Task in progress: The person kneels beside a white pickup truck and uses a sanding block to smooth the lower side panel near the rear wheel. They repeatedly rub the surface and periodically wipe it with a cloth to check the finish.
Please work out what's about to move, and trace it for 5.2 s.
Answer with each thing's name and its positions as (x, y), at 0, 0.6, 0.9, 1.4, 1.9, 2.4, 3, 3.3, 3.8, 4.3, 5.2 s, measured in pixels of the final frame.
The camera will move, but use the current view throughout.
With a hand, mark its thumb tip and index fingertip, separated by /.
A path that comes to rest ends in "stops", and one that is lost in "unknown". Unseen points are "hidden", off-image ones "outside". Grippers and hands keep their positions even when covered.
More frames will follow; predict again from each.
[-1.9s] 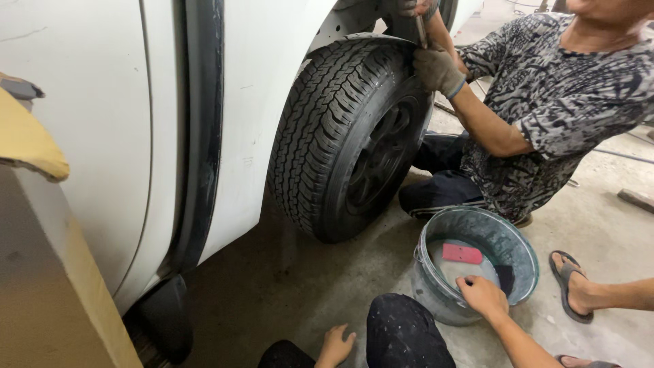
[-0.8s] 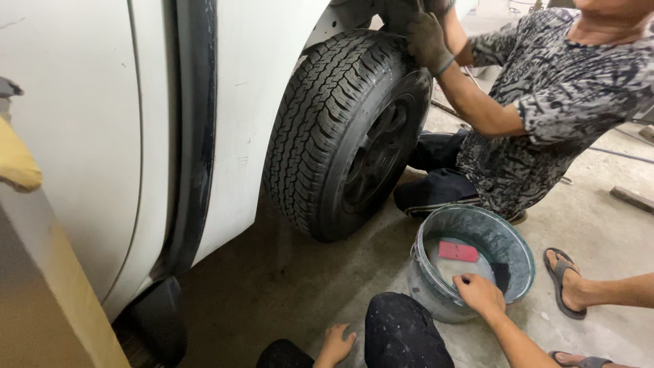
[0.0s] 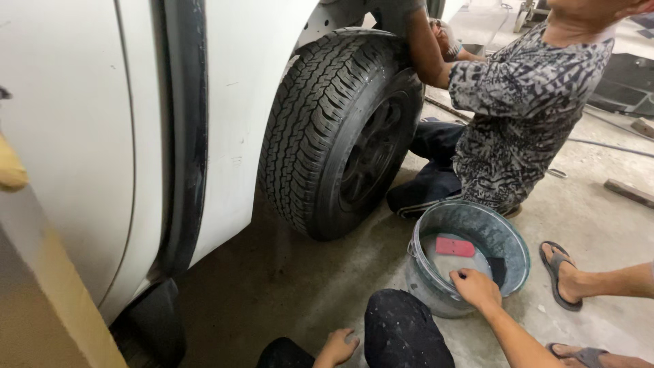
dark gray sandpaper piece: (462, 275) (454, 274) (449, 276) (439, 269) (420, 278) (419, 288) (418, 282) (408, 276) (389, 265) (366, 252) (164, 195)
left hand: (362, 342)/(356, 330) (306, 232)/(291, 213) (290, 81)/(268, 33) (290, 51)/outside (211, 183)/(188, 144) (196, 160)/(148, 118) (184, 202)/(135, 177) (198, 233)/(157, 212) (223, 136)/(180, 98) (227, 250)/(193, 229) (256, 340)/(233, 329)
right hand: (452, 273)/(456, 275) (442, 269)/(447, 271) (438, 270)/(441, 273) (432, 267)/(436, 268) (407, 274)/(417, 279) (401, 286)/(406, 282) (409, 287)/(404, 271) (390, 278)/(385, 266) (387, 286)/(382, 278) (363, 247)/(354, 233) (146, 202)/(140, 170)

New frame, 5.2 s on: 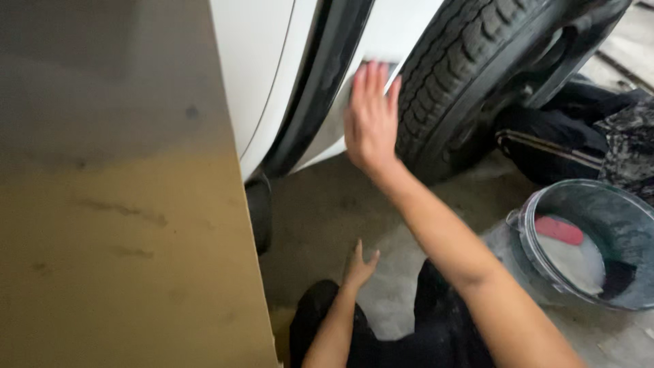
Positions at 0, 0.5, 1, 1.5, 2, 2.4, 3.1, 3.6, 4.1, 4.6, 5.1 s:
dark gray sandpaper piece: (376, 80) (383, 45) (373, 51) (361, 64) (363, 73) (390, 39) (411, 39) (393, 69) (409, 39) (411, 22) (372, 77)
left hand: (380, 249)/(358, 235) (375, 246)/(355, 230) (378, 238)/(357, 226) (376, 238)/(358, 226) (378, 235)/(358, 224) (377, 237)/(358, 228) (377, 241)/(367, 234) (378, 241)/(372, 239) stops
right hand: (353, 87)/(365, 44) (355, 85)/(368, 46) (345, 92)/(356, 56) (338, 93)/(347, 51) (348, 90)/(358, 49) (360, 86)/(370, 49) (377, 97)/(391, 60) (379, 97)/(388, 59) (382, 82)/(399, 39) (375, 75)/(391, 36) (357, 92)/(367, 47)

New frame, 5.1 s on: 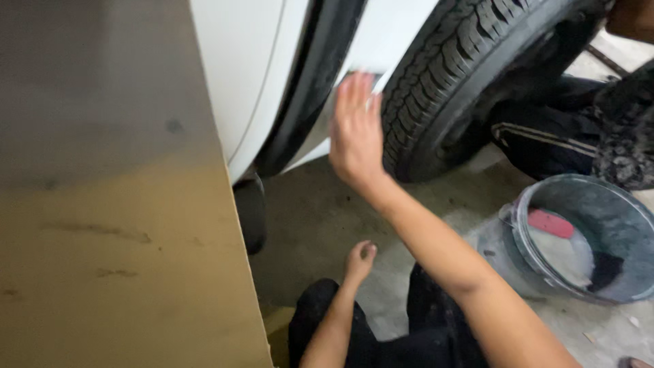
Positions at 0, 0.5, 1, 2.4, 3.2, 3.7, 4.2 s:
dark gray sandpaper piece: (360, 87) (369, 28) (363, 46) (336, 99) (369, 45) (353, 91) outside
right hand: (345, 103)/(353, 57) (340, 94)/(349, 53) (337, 100)/(336, 57) (317, 116)/(320, 73) (342, 95)/(346, 55) (339, 107)/(346, 63) (359, 72)/(371, 22)

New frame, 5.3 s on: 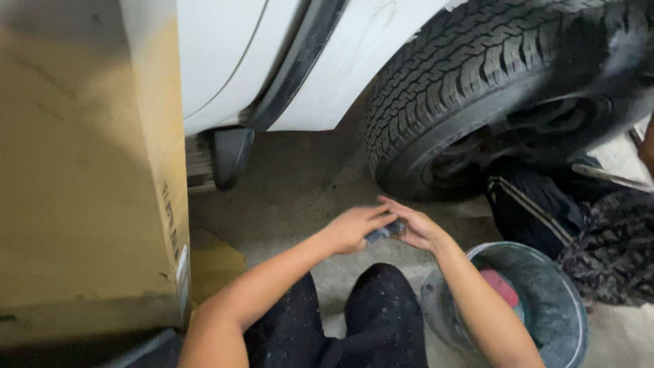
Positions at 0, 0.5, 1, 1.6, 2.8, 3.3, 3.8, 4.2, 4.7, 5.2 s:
dark gray sandpaper piece: (385, 231) (325, 92) (357, 51) (340, 85) (350, 46) (331, 73) (354, 42) (341, 61) (354, 45) (344, 71)
left hand: (363, 228)/(395, 197) (327, 92)/(348, 63) (360, 90)/(347, 42) (367, 92)/(356, 48) (340, 93)/(348, 59) (340, 83)/(347, 45) (340, 91)/(345, 57) (341, 86)/(347, 47) (343, 84)/(347, 46) (347, 108)/(349, 67)
right hand: (393, 209)/(381, 200) (430, 253)/(437, 244) (436, 253)/(441, 247) (439, 250)/(444, 245) (446, 251)/(448, 243) (447, 254)/(451, 249) (447, 254)/(451, 248) (449, 258)/(452, 253) (449, 254)/(454, 247) (451, 267)/(455, 261)

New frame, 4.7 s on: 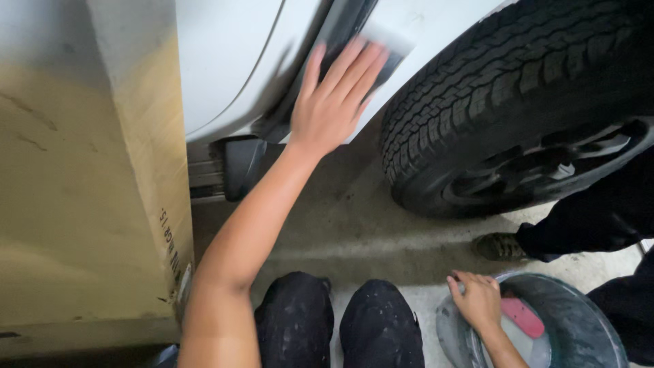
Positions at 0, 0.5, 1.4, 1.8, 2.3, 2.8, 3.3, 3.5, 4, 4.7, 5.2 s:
dark gray sandpaper piece: (379, 57) (364, 81) (351, 113) (370, 90) (424, 45) (359, 95) (372, 85) (355, 93) (380, 58) (394, 53) (387, 63)
left hand: (361, 98)/(371, 59) (363, 120)/(370, 78) (377, 129)/(382, 88) (382, 116)/(385, 75) (382, 98)/(394, 58) (360, 112)/(381, 73) (353, 103)/(375, 72) (343, 113)/(362, 74) (361, 90)/(380, 58) (352, 93)/(370, 66) (350, 104)/(389, 73)
right hand: (449, 276)/(455, 269) (450, 290)/(455, 283) (441, 283)/(445, 274) (441, 280)/(445, 272) stops

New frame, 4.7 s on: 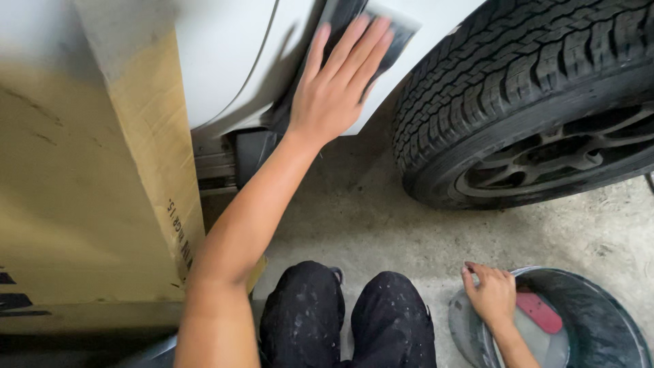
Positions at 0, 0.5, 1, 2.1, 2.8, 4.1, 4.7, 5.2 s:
dark gray sandpaper piece: (385, 40) (379, 51) (399, 235) (536, 297) (503, 330) (623, 320) outside outside
left hand: (348, 84)/(361, 55) (347, 95)/(381, 60) (387, 220)/(391, 219) (396, 92)/(391, 45) (434, 226)/(437, 212) (648, 295)/(617, 276) unknown
right hand: (464, 271)/(468, 264) (460, 269)/(464, 263) (404, 240)/(396, 228) (534, 295)/(523, 286) (508, 319)/(508, 326) (642, 322)/(628, 319) outside outside

